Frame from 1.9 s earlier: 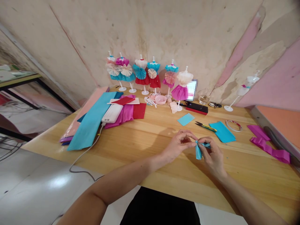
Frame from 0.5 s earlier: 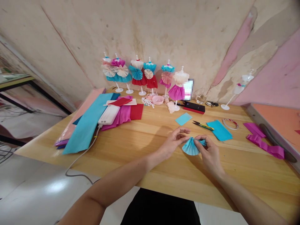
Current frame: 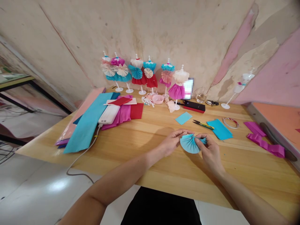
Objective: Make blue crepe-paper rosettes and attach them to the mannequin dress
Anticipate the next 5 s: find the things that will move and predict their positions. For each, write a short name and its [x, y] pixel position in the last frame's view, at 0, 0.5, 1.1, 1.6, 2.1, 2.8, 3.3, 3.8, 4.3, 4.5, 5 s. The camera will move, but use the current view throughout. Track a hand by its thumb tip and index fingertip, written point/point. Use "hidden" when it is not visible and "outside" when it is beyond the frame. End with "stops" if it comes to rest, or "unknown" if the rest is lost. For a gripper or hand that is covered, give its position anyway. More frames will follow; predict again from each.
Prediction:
blue pleated crepe-paper rosette: [192, 143] [198, 142] [191, 142] [192, 142] [190, 142] [189, 140] [189, 140] [188, 141] [190, 141] [190, 142] [191, 139]
left hand: [187, 132]/[192, 131] [199, 147]/[194, 140] [191, 138]/[190, 135] [191, 137]/[189, 135] [191, 137]/[187, 130] [192, 139]/[192, 137] [190, 139]/[191, 136] [190, 139]/[189, 139] [190, 140]/[189, 138] [190, 140]/[189, 138] [191, 142]/[190, 140]
right hand: [196, 140]/[197, 138] [203, 140]/[203, 138] [196, 142]/[198, 137] [196, 142]/[195, 138] [195, 142]/[194, 140] [195, 141]/[194, 138] [194, 141]/[192, 139] [193, 141]/[192, 139] [193, 142]/[196, 139] [194, 141]/[195, 138] [194, 140]/[196, 135]

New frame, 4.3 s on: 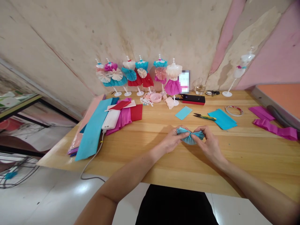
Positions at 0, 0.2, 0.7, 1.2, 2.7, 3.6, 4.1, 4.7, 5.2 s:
blue pleated crepe-paper rosette: [190, 136] [190, 136] [190, 133] [190, 133] [189, 136] [190, 133] [188, 131] [185, 129] [184, 130]
left hand: [189, 134]/[189, 133] [189, 134]/[189, 132] [190, 136]/[190, 134] [190, 138]/[191, 136] [190, 143]/[187, 140] [192, 141]/[192, 137] [190, 134]/[192, 132] stops
right hand: [193, 136]/[196, 132] [194, 135]/[195, 131] [194, 134]/[196, 128] [193, 135]/[195, 127] [190, 138]/[192, 130] [192, 136]/[193, 127] [194, 134]/[193, 124] [194, 135]/[193, 127] [194, 135]/[192, 129]

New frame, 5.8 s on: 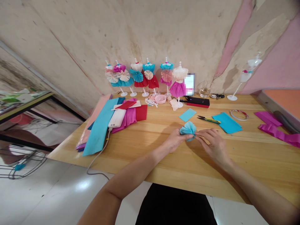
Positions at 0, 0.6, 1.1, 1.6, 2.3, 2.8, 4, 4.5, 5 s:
blue pleated crepe-paper rosette: [188, 131] [191, 133] [190, 133] [190, 133] [191, 132] [194, 131] [198, 135] [194, 136] [192, 135]
right hand: [198, 138]/[195, 135] [198, 138]/[198, 135] [199, 137]/[199, 134] [198, 138]/[197, 135] [199, 139]/[197, 138] [199, 140]/[199, 140] [201, 133]/[194, 128] [199, 138]/[195, 136] [198, 134]/[195, 131]

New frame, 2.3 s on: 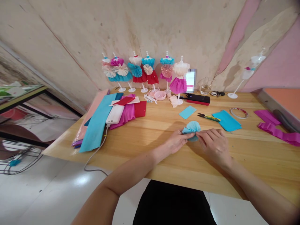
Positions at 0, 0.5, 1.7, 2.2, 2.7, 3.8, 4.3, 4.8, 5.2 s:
blue pleated crepe-paper rosette: [192, 130] [194, 129] [199, 132] [195, 133] [193, 133] [194, 137] [194, 136] [194, 136] [194, 139]
left hand: [195, 134]/[196, 130] [196, 135]/[195, 131] [196, 131]/[194, 126] [196, 133]/[197, 129] [193, 132]/[192, 130] [195, 135]/[195, 133] [194, 134]/[193, 132] [194, 135]/[189, 126] [192, 138]/[191, 126]
right hand: [199, 137]/[197, 136] [200, 138]/[199, 138] [202, 131]/[195, 126] [200, 135]/[196, 134] [198, 132]/[195, 129] [196, 134]/[197, 132] [196, 135]/[199, 136] [195, 136]/[196, 136] [195, 137]/[196, 138]

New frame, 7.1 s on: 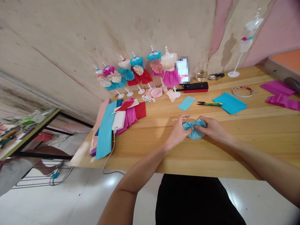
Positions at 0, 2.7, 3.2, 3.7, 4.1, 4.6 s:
blue pleated crepe-paper rosette: [195, 129] [184, 120] stops
thin white tape roll: [242, 91] hidden [225, 88] [206, 110] [209, 121] [208, 125]
left hand: [195, 128]/[190, 117] [171, 110]/[171, 106] [182, 105]/[182, 102] [192, 116]/[190, 113] [195, 128]/[188, 125] [196, 134]/[193, 139]

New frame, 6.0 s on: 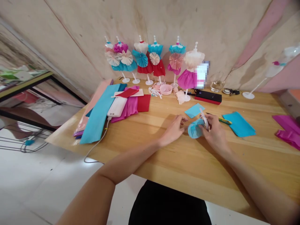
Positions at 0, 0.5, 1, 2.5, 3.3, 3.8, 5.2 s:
blue pleated crepe-paper rosette: [195, 129] [197, 130] [188, 127] [192, 132] [190, 130] [192, 128] [192, 128]
thin white tape roll: [204, 120] hidden hidden [207, 128] [205, 130] [205, 132] [208, 131]
left hand: [189, 127]/[188, 123] [191, 128]/[193, 126] [187, 124]/[188, 125] [190, 132]/[192, 124] [196, 138]/[192, 127] [192, 134]/[193, 130] [187, 125]/[186, 123]

